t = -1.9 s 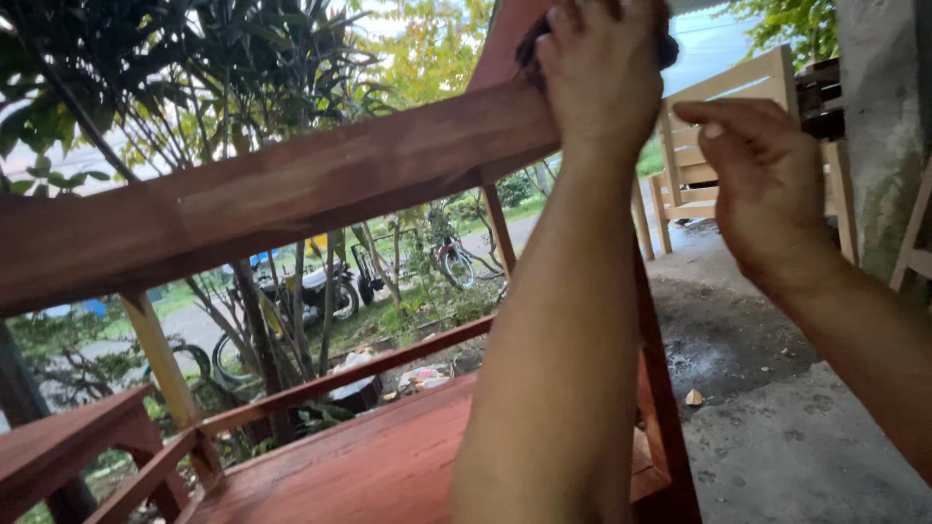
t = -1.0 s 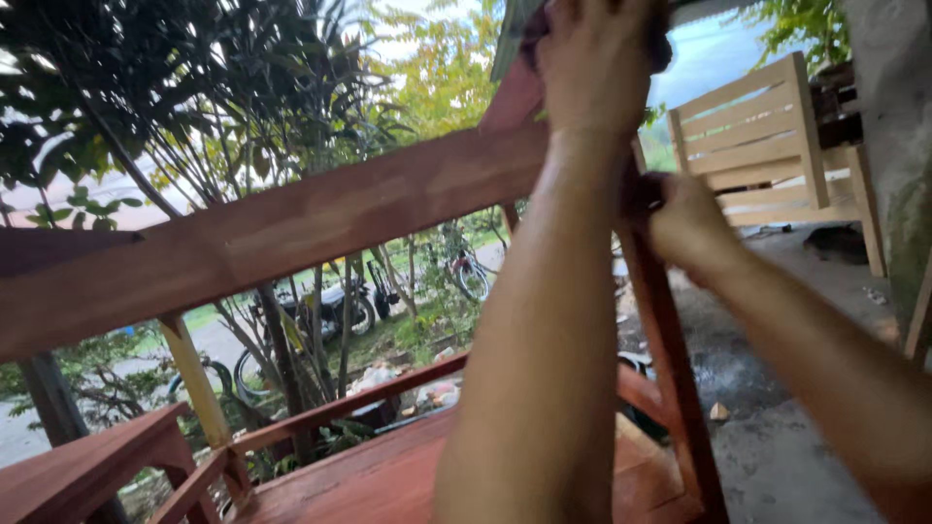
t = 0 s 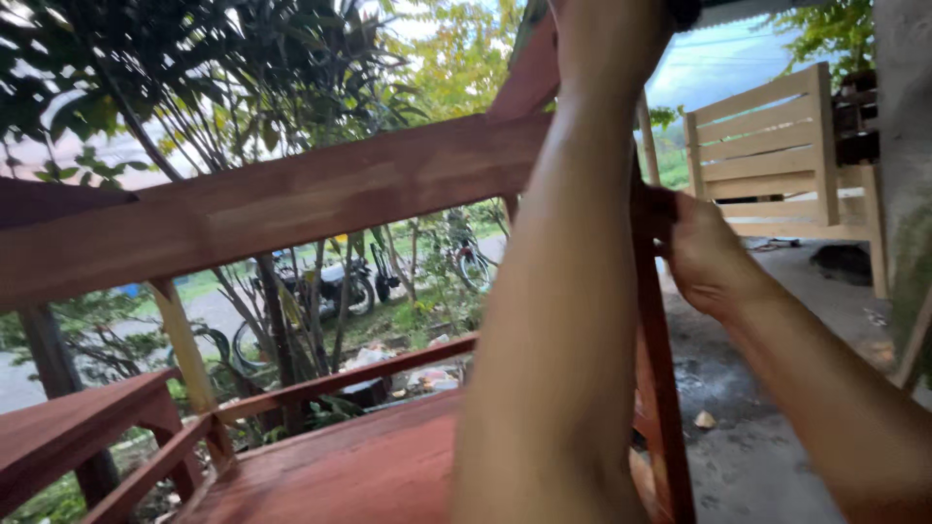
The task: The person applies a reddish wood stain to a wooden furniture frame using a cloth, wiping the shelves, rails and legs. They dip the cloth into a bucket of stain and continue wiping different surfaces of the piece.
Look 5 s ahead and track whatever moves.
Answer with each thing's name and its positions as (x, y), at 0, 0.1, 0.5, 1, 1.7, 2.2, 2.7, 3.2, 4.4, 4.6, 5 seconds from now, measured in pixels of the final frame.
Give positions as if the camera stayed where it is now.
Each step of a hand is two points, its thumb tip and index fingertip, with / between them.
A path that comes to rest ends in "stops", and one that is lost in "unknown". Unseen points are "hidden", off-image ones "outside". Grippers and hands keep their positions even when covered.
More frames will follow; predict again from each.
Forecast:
brown stain-soaked cloth: (650, 128) (653, 138) (666, 178) (610, 312) (614, 167) (642, 196) (652, 308) (624, 269) (662, 412) (659, 328) (674, 415)
right hand: (645, 204)/(620, 200) (687, 183)/(638, 198) (767, 147)/(652, 176) (650, 217)/(651, 212) (660, 211)/(655, 218) (663, 232)/(656, 206) (670, 210)/(663, 215) (659, 214)/(652, 216) (660, 199)/(656, 206) stops

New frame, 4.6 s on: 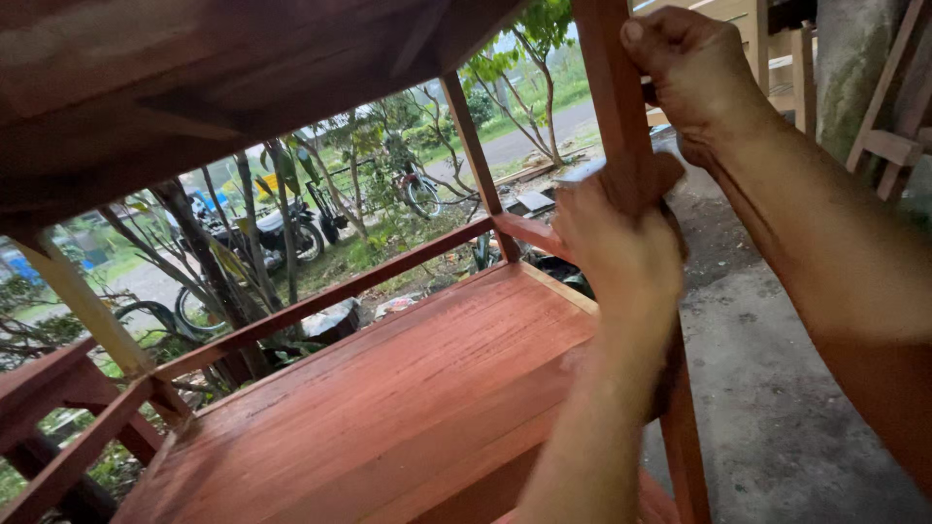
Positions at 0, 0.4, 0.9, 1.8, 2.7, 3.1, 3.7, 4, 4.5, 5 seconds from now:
brown stain-soaked cloth: (636, 182) (655, 274) (647, 227) (624, 264) (602, 211) (577, 108) (586, 60) (612, 221) (581, 295) (649, 326)
left hand: (647, 208)/(629, 171) (665, 281)/(623, 236) (655, 249)/(619, 210) (641, 280)/(606, 241) (602, 214)/(586, 193) (590, 120)/(559, 92) (597, 85)/(559, 67) (627, 239)/(596, 200) (594, 320)/(589, 294) (658, 353)/(629, 326)
right hand: (627, 34)/(624, 43) (626, 32)/(622, 47) (621, 44)/(620, 63) (650, 246)/(636, 236) (650, 246)/(635, 238) (652, 247)/(639, 244) (650, 248)/(637, 244) (657, 247)/(642, 239) (656, 237)/(644, 239) (662, 238)/(652, 241)

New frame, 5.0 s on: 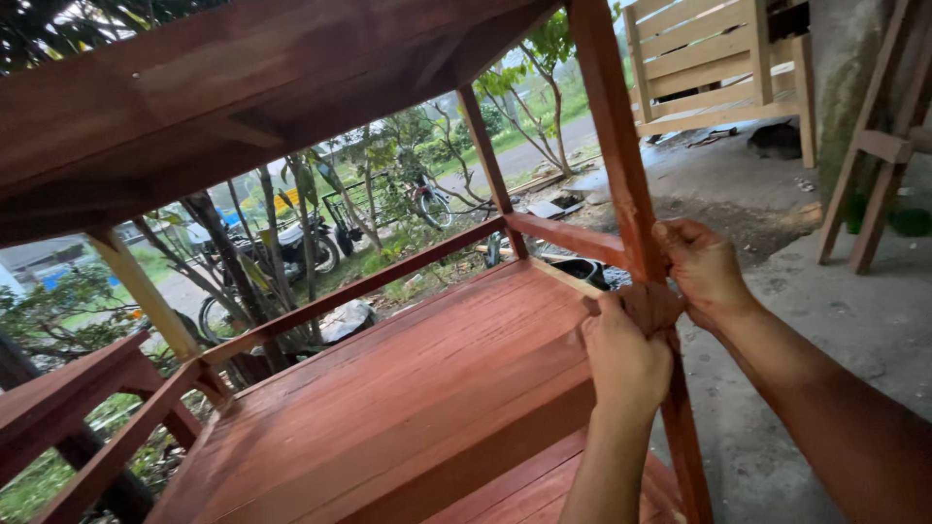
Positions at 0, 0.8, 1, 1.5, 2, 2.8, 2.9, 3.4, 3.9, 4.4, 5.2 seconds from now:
brown stain-soaked cloth: (647, 306) (607, 292) (609, 258) (597, 246) (546, 246) (600, 310) (600, 308) (548, 331) (651, 337) (566, 325) (617, 349)
left hand: (656, 329)/(629, 306) (614, 287)/(589, 270) (614, 263)/(569, 257) (603, 251)/(581, 230) (559, 250)/(541, 231) (665, 336)/(629, 298) (663, 343)/(638, 307) (629, 344)/(603, 328) (665, 360)/(647, 336) (645, 336)/(617, 322) (645, 331)/(612, 319)
right hand: (659, 229)/(650, 232) (656, 226)/(647, 233) (663, 229)/(652, 234) (662, 233)/(656, 234) (658, 231)/(649, 234) (657, 249)/(656, 237) (652, 257)/(648, 244) (701, 239)/(693, 231) (693, 246)/(685, 247) (718, 254)/(713, 247) (715, 254)/(710, 250)

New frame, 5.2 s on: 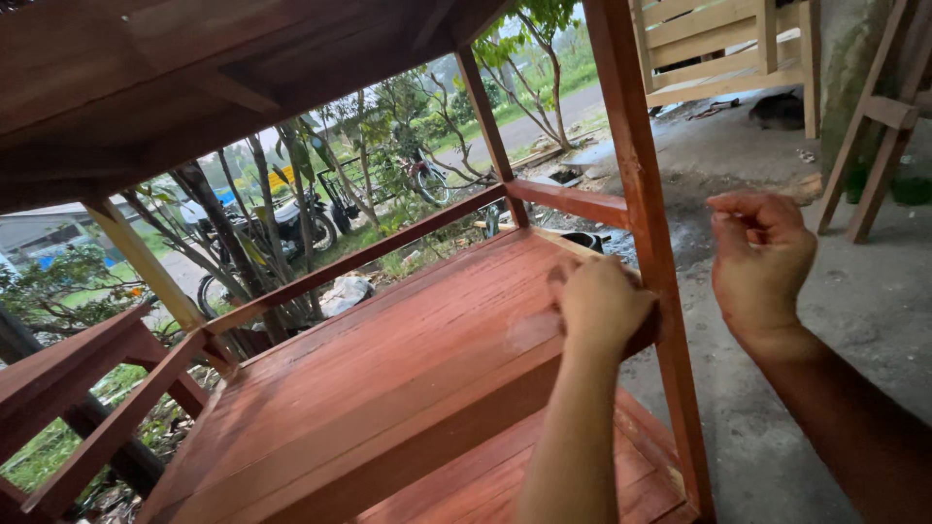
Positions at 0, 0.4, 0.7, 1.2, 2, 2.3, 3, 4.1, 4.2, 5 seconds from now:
brown stain-soaked cloth: (619, 313) (659, 309) (638, 288) (543, 360) outside outside outside outside outside outside
left hand: (648, 294)/(615, 284) (674, 306)/(654, 296) (695, 347)/(707, 319) (581, 425)/(591, 401) outside outside outside outside outside outside
right hand: (720, 215)/(715, 210) (719, 215)/(715, 209) (715, 217)/(711, 218) (556, 296)/(548, 295) (485, 334)/(481, 336) (490, 341)/(488, 345) (494, 355)/(487, 353) outside outside outside

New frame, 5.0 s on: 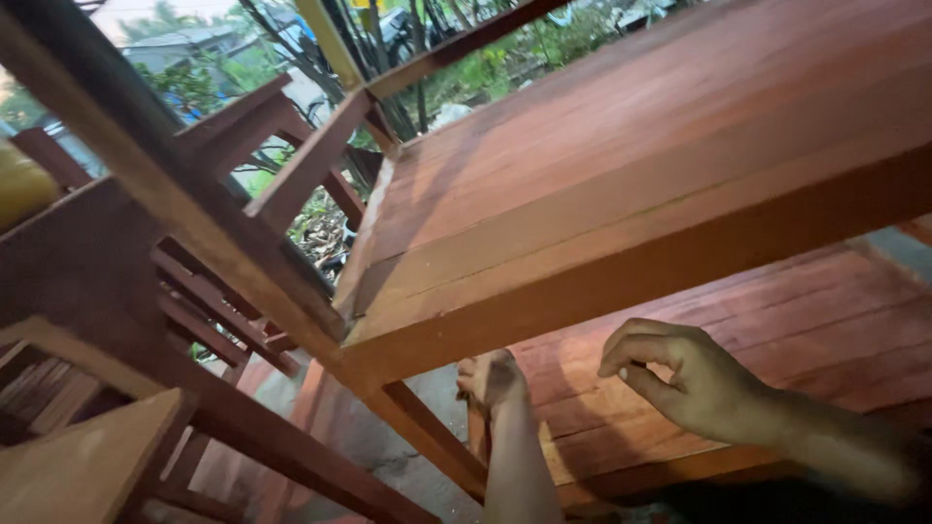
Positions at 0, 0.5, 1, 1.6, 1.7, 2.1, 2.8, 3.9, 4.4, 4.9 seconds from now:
brown stain-soaked cloth: (473, 376) hidden hidden (465, 355) (464, 365) (553, 403) (591, 395) (597, 387) (653, 372) (902, 312)
left hand: (491, 347)/(475, 341) (503, 302)/(487, 297) (500, 285)/(487, 278) (500, 362)/(490, 352) (501, 377)/(492, 364) (567, 426)/(550, 391) (614, 420)/(594, 395) (602, 395)/(598, 377) (679, 399)/(669, 373) outside
right hand: (622, 377)/(607, 373) (598, 426)/(588, 421) (637, 412)/(628, 407) (701, 399)/(693, 393) (703, 404)/(697, 400) (739, 389)/(733, 386) (733, 385)/(723, 379) (764, 380)/(754, 377) (829, 348)/(821, 343) (905, 337)/(902, 336)

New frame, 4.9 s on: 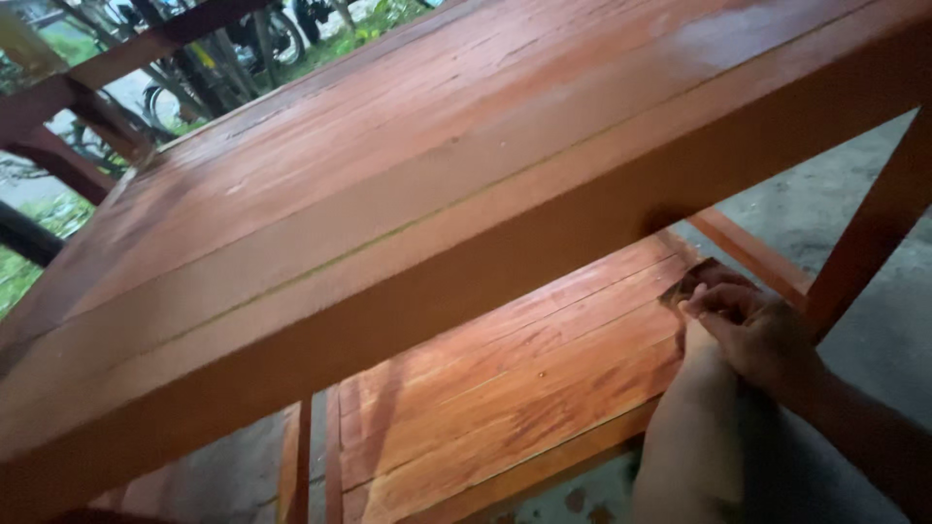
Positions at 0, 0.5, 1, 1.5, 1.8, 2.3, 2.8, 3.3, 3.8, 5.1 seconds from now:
brown stain-soaked cloth: (702, 282) (573, 366) (354, 422) (569, 297) (692, 270) (506, 315) (379, 393) (607, 280) (670, 269) (559, 372)
left hand: (743, 342)/(731, 309) (591, 407)/(587, 374) (378, 413)/(366, 404) (615, 312)/(591, 293) (724, 304)/(714, 269) (518, 328)/(521, 320) (403, 368)/(399, 371) (628, 268)/(631, 252) (687, 290)/(687, 275) (583, 394)/(577, 379)
right hand: (694, 312)/(694, 311) (634, 336)/(633, 326) (618, 349)/(618, 344) (673, 336)/(671, 328) (712, 334)/(707, 332) (637, 348)/(636, 338) (632, 348)/(631, 338) (709, 346)/(708, 343) (725, 358)/(719, 357) (620, 359)/(620, 355)

